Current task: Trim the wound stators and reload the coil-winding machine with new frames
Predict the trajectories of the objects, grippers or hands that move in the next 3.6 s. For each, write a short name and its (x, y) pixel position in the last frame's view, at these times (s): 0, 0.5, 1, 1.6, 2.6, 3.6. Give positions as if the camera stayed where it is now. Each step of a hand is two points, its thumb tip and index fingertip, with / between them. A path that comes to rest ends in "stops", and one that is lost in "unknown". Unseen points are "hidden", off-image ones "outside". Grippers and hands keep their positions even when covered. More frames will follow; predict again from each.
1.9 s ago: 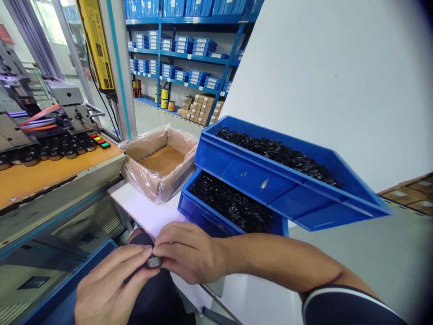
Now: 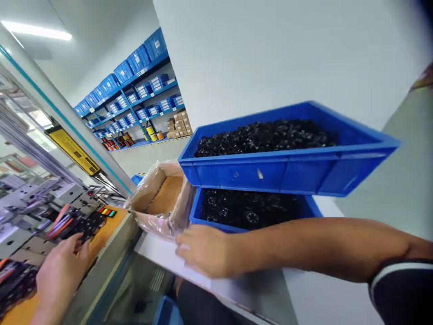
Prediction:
silver metal stator core: hidden hidden hidden (152, 231) (176, 323) (178, 324)
right hand: (189, 261)/(187, 253) (218, 218)/(218, 222) (212, 215)/(215, 222) (204, 209)/(203, 213) (183, 319)/(180, 323) outside/(173, 318)

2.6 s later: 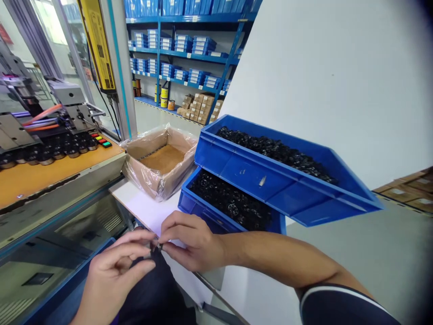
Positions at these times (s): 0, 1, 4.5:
silver metal stator core: (147, 246) (151, 248) (97, 255)
black plastic stator frame: (158, 246) (159, 248) (106, 251)
left hand: (152, 259)/(148, 250) (162, 255)/(153, 235) (105, 259)/(95, 238)
right hand: (164, 245)/(160, 246) (162, 254)/(158, 240) unknown

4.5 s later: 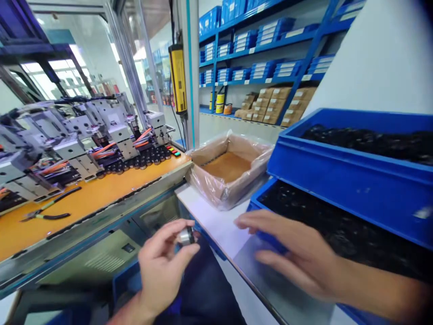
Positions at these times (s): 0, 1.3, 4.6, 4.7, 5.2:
silver metal stator core: (185, 237) (236, 244) (189, 236) (193, 234) (225, 253)
black plastic stator frame: (191, 236) (243, 245) hidden hidden hidden
black plastic stator frame: hidden hidden hidden (331, 135) (232, 254)
left hand: (191, 241)/(183, 224) (250, 261)/(242, 233) (199, 248)/(194, 226) (203, 246)/(198, 225) (239, 274)/(230, 242)

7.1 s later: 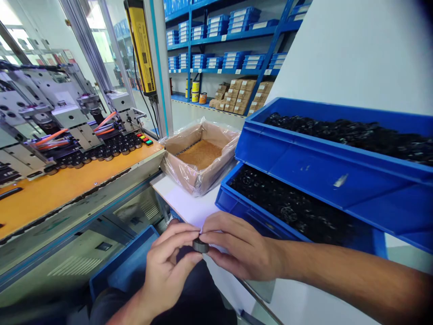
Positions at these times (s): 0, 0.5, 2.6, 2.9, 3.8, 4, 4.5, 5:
black plastic stator frame: (201, 241) (199, 232) hidden hidden hidden hidden hidden hidden
silver metal stator core: hidden hidden hidden hidden (151, 237) (165, 239) (188, 236) (188, 233)
black plastic stator frame: hidden hidden hidden hidden (207, 188) (191, 239) (202, 235) (201, 232)
left hand: (203, 255)/(202, 238) (197, 249)/(199, 226) (201, 160)/(198, 158) (203, 149)/(200, 147) (160, 249)/(153, 228) (175, 248)/(170, 232) (195, 247)/(191, 229) (200, 246)/(189, 224)
right hand: (212, 249)/(200, 243) (208, 243)/(199, 234) (250, 195)/(248, 200) (242, 188)/(241, 193) (210, 194)/(212, 196) (195, 233)/(185, 235) (207, 232)/(199, 232) (207, 229)/(203, 230)

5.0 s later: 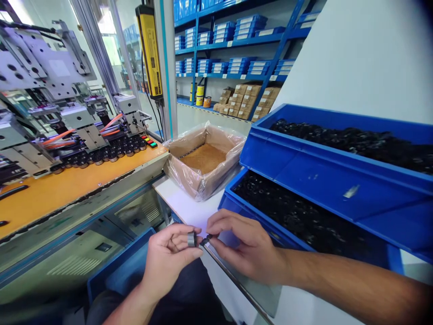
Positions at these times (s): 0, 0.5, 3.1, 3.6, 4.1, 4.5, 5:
silver metal stator core: (191, 239) (196, 244) (158, 233) (190, 248) (190, 254) (196, 256) (199, 252)
black plastic stator frame: (206, 240) (202, 244) (163, 233) hidden hidden hidden hidden
black plastic stator frame: hidden hidden (270, 142) (197, 248) (197, 255) (196, 249) (200, 245)
left hand: (204, 254)/(193, 230) (210, 262)/(198, 235) (168, 244)/(161, 224) (202, 263)/(196, 235) (201, 271)/(195, 241) (212, 267)/(199, 237) (201, 266)/(199, 233)
right hand: (212, 236)/(209, 238) (209, 248)/(207, 255) (251, 163)/(255, 164) (203, 254)/(200, 257) (205, 260)/(196, 246) (209, 258)/(198, 248) (209, 249)/(201, 250)

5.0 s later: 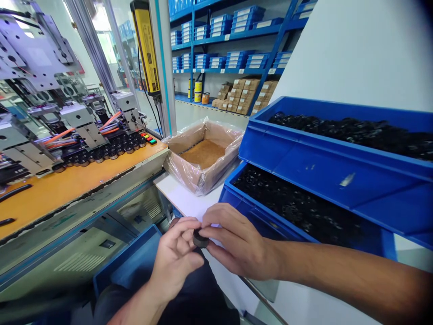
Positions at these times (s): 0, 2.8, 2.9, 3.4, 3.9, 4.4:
silver metal stator core: hidden (192, 173) (177, 191) (172, 233) (196, 236) (196, 233)
black plastic stator frame: hidden hidden hidden (193, 237) (201, 236) (203, 234)
left hand: (202, 253)/(200, 223) (201, 176)/(193, 173) (188, 198)/(179, 184) (181, 243)/(174, 223) (207, 250)/(201, 227) (204, 247)/(197, 222)
right hand: (210, 237)/(201, 238) (253, 177)/(247, 183) (251, 177)/(244, 180) (192, 245)/(196, 246) (202, 243)/(202, 246) (209, 232)/(202, 229)

